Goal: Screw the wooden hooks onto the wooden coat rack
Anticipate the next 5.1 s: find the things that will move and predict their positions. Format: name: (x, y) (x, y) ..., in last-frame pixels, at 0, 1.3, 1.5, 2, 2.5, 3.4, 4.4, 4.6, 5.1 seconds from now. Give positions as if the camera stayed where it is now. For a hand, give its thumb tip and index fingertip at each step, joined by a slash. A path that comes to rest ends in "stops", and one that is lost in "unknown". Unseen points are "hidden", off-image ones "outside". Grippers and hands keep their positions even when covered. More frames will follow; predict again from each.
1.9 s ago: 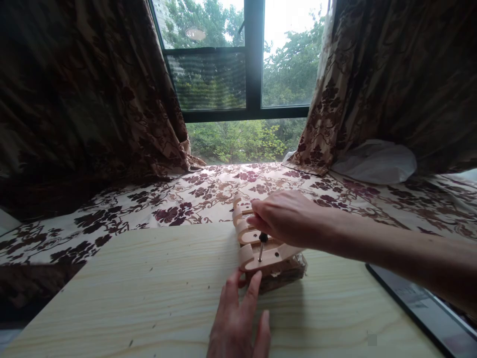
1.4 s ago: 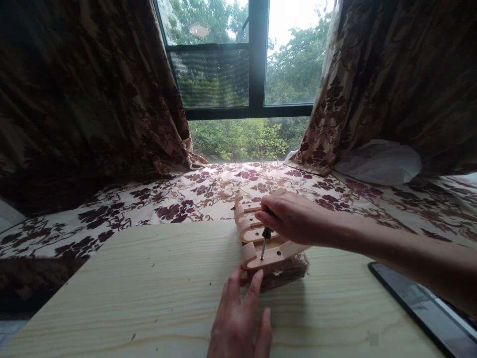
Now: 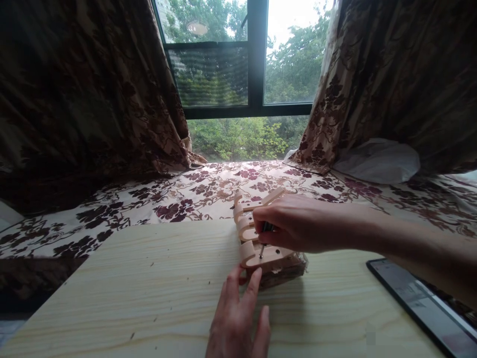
right hand: (265, 235)/(267, 237) (260, 224)/(268, 227) (265, 233)/(267, 237) (262, 231)/(265, 234) (261, 232)/(266, 233) (257, 223)/(267, 227) (261, 230)/(268, 236) (255, 221)/(264, 227) (257, 225)/(264, 228)

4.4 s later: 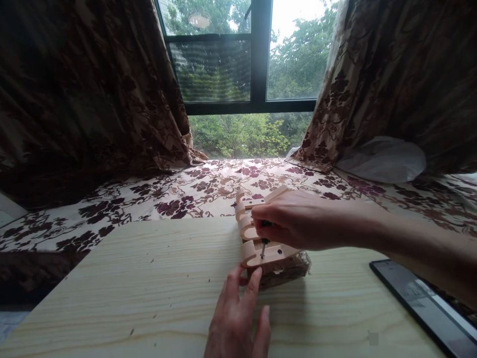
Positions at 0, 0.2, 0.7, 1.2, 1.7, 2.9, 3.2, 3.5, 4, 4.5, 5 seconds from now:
small black-handled screwdriver: (265, 238) (266, 236) (265, 236) (265, 237) (267, 240) (267, 249) (267, 243) (266, 249) (266, 238) (271, 244) (265, 244)
left hand: (256, 307)/(261, 271) (258, 307)/(261, 270) (258, 308)/(261, 271) (257, 309)/(261, 272) (257, 308)/(260, 270) (257, 308)/(261, 270) (258, 310)/(260, 271) (259, 310)/(261, 272) (253, 295)/(253, 277) (257, 260)/(258, 252) (255, 262)/(251, 246)
right hand: (263, 230)/(270, 236) (258, 220)/(267, 226) (259, 224)/(266, 227) (263, 233)/(271, 237) (269, 235)/(278, 241) (263, 245)/(276, 246) (259, 231)/(272, 234) (257, 235)/(267, 235) (259, 222)/(272, 227) (274, 237)/(280, 241) (266, 230)/(263, 242)

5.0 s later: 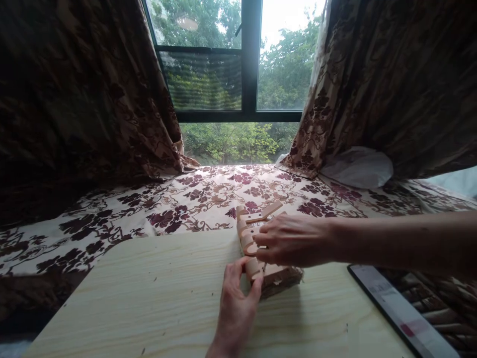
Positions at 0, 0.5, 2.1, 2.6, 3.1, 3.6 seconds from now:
right hand: (267, 250)/(264, 260) (273, 253)/(272, 253) (272, 256)/(277, 266) (271, 253)/(272, 261) (276, 254)/(280, 260) (278, 255)/(284, 263)

